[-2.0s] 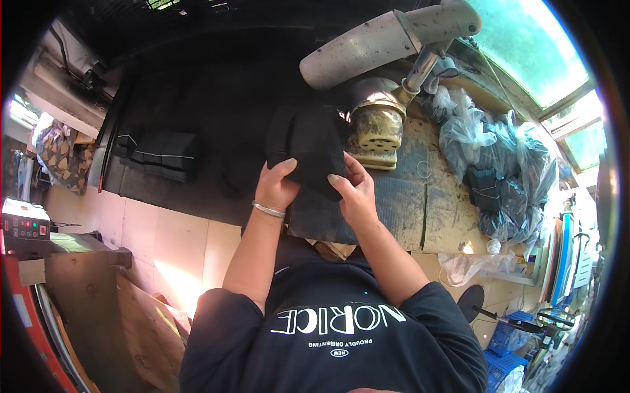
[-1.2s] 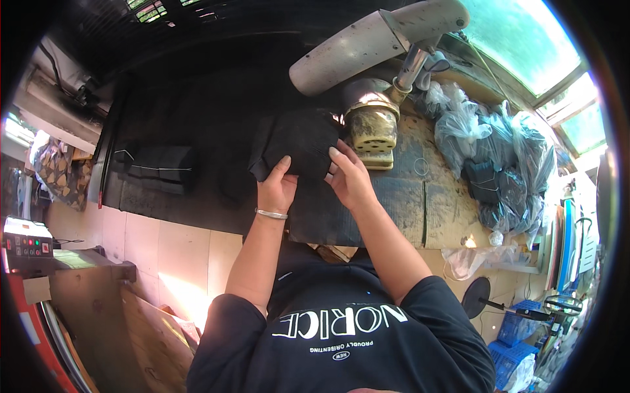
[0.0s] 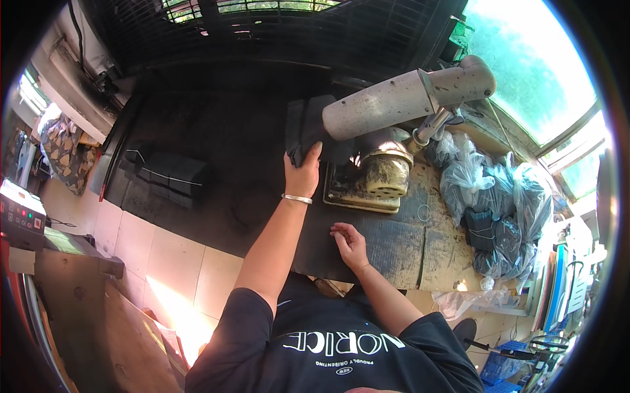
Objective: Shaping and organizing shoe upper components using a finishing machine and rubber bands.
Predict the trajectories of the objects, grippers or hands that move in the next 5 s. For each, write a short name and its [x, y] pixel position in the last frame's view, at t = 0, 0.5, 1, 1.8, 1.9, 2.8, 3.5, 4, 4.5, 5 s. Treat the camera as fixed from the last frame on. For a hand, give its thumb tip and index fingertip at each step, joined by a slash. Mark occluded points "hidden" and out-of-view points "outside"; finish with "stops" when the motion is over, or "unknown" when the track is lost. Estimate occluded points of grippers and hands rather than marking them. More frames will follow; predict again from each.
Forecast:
stack of black shoe upper pieces: [312, 128] [302, 124] [290, 117] [290, 121] [295, 122] [318, 140] [302, 133] [290, 127] [301, 137] [319, 149]
left hand: [320, 144]/[311, 140] [311, 144]/[296, 130] [294, 136]/[282, 124] [293, 141]/[280, 130] [297, 142]/[283, 131] [324, 154]/[311, 138] [304, 151]/[291, 136] [287, 146]/[273, 134] [303, 156]/[290, 142] [321, 163]/[307, 144]

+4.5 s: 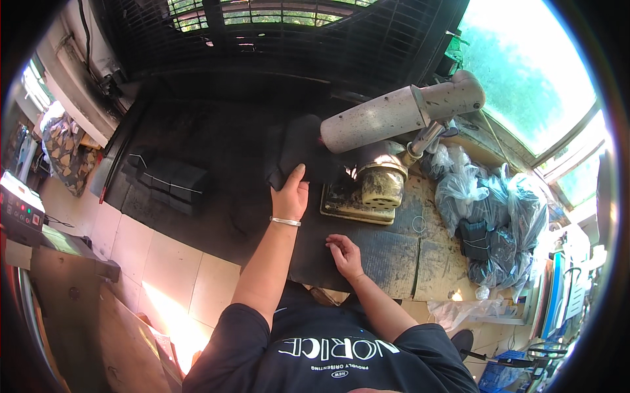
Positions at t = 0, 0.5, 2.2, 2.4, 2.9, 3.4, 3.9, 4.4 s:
stack of black shoe upper pieces: [300, 149] [317, 161] [303, 159] [311, 164] [304, 163] [287, 154] [285, 154] [302, 166]
left hand: [302, 168]/[290, 154] [318, 175]/[306, 156] [296, 178]/[288, 166] [307, 181]/[296, 164] [299, 181]/[289, 166] [280, 174]/[280, 165] [275, 171]/[276, 165] [293, 183]/[289, 175]

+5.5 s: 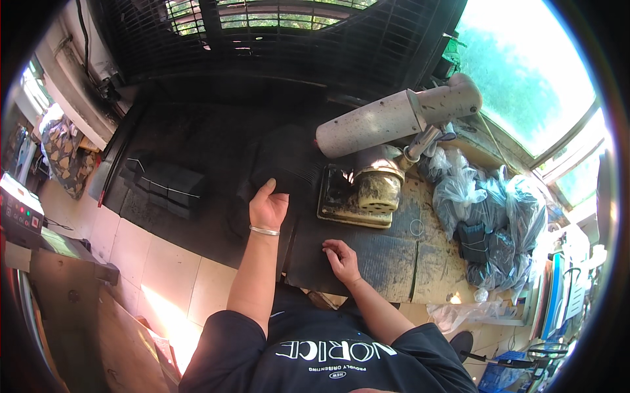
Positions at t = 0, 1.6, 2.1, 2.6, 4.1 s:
stack of black shoe upper pieces: [281, 162] [291, 170] [276, 161] [292, 172] [320, 214]
left hand: [271, 181]/[272, 172] [271, 189]/[272, 182] [259, 181]/[261, 167] [272, 188]/[275, 180] [319, 238]/[314, 212]

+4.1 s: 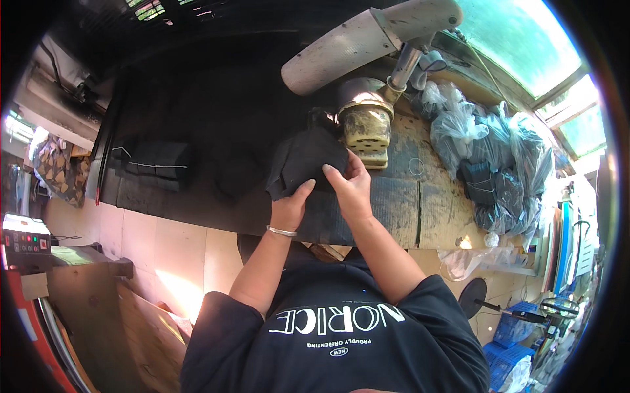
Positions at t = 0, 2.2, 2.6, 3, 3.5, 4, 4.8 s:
stack of black shoe upper pieces: [305, 159] [259, 96] [254, 95] [260, 103] [250, 100] [272, 114] [255, 109]
left hand: [308, 184]/[299, 158] [261, 103]/[265, 99] [255, 100]/[259, 95] [264, 109]/[269, 107] [251, 105]/[258, 99] [259, 121]/[269, 115] [247, 116]/[258, 108]
right hand: [327, 167]/[335, 149] [323, 201]/[321, 195] unknown

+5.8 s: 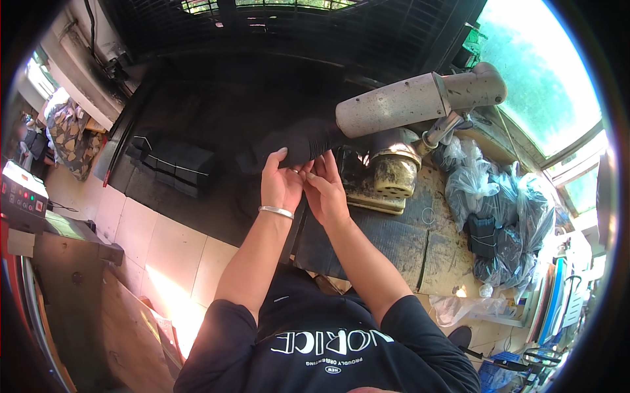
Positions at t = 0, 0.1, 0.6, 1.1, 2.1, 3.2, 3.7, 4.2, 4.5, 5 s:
stack of black shoe upper pieces: [293, 141] [294, 144] [288, 130] [290, 131] [296, 127] [307, 125] [307, 117] [312, 132] [320, 145] [325, 208]
left hand: [283, 149]/[294, 145] [284, 151]/[295, 147] [273, 138]/[286, 132] [275, 140]/[288, 132] [281, 134]/[293, 129] [286, 129]/[290, 126] [292, 117]/[297, 116] [297, 130]/[303, 129] [299, 142]/[307, 139] [319, 223]/[319, 207]
right hand: [308, 178]/[316, 142] [308, 181]/[315, 145] [301, 162]/[312, 131] [311, 167]/[316, 135] [317, 165]/[317, 133] [359, 160]/[347, 145] [360, 159]/[349, 144] [363, 175]/[353, 159] [366, 185]/[350, 164] [333, 230]/[354, 206]

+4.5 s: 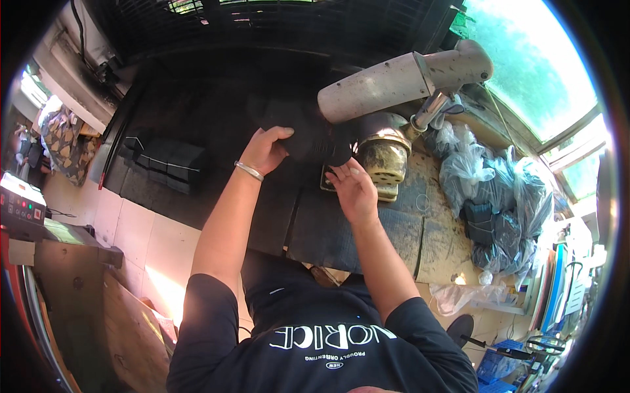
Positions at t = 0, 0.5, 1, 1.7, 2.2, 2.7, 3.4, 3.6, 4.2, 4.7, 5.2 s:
stack of black shoe upper pieces: [307, 133] [316, 197] [337, 223] [340, 225] [357, 214] [365, 218] [362, 211] [365, 209] [329, 202] [273, 123] [281, 107]
left hand: [285, 131]/[293, 127] [310, 212]/[310, 196] [321, 239]/[334, 206] [329, 239]/[336, 203] [350, 234]/[348, 207] [345, 231]/[348, 195] [350, 228]/[347, 190] [351, 227]/[349, 188] [322, 220]/[317, 201] [270, 141]/[265, 124] [282, 125]/[276, 110]
right hand: [355, 171]/[339, 150] [325, 218]/[345, 194] [349, 244]/[348, 211] [341, 240]/[348, 211] [366, 236]/[373, 205] [359, 236]/[358, 214] [354, 225]/[367, 201] [355, 224]/[373, 201] [341, 214]/[346, 191] [340, 236]/[340, 221] [341, 236]/[340, 222]

